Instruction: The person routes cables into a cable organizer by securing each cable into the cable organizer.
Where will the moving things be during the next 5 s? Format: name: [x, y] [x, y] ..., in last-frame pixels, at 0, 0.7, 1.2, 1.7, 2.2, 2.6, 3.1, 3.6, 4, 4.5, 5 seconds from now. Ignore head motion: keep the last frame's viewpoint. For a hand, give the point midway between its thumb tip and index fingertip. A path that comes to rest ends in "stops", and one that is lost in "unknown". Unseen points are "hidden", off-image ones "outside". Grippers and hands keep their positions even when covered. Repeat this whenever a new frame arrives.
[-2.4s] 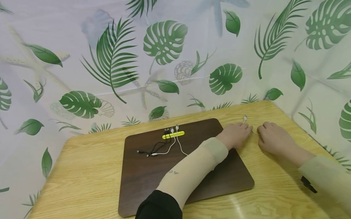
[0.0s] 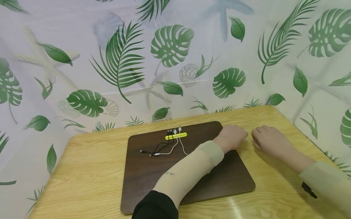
white USB cable: [250, 140] [246, 139] [244, 138] [242, 137] [236, 138] [231, 138] [225, 139] [220, 140] [215, 139] [210, 137] [204, 138]
left hand: [238, 137] [236, 134] [235, 133] [233, 131] [226, 130] [224, 130] [219, 131] [213, 132] [209, 130] [204, 129] [199, 129]
right hand: [255, 138] [254, 139] [253, 138] [251, 137] [245, 137] [241, 138] [235, 138] [229, 138] [224, 137] [219, 136] [213, 137]

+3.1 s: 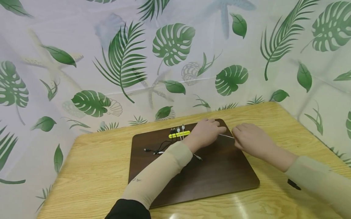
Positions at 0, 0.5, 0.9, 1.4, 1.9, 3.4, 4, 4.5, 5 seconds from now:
white USB cable: [228, 136] [223, 137] [218, 137] [213, 135] [207, 136] [198, 139] stops
left hand: [222, 129] [216, 130] [212, 128] [207, 127] [202, 127] [195, 130] [192, 131] [191, 128] [190, 129]
right hand: [238, 136] [232, 136] [228, 134] [222, 133] [216, 135] [208, 137] stops

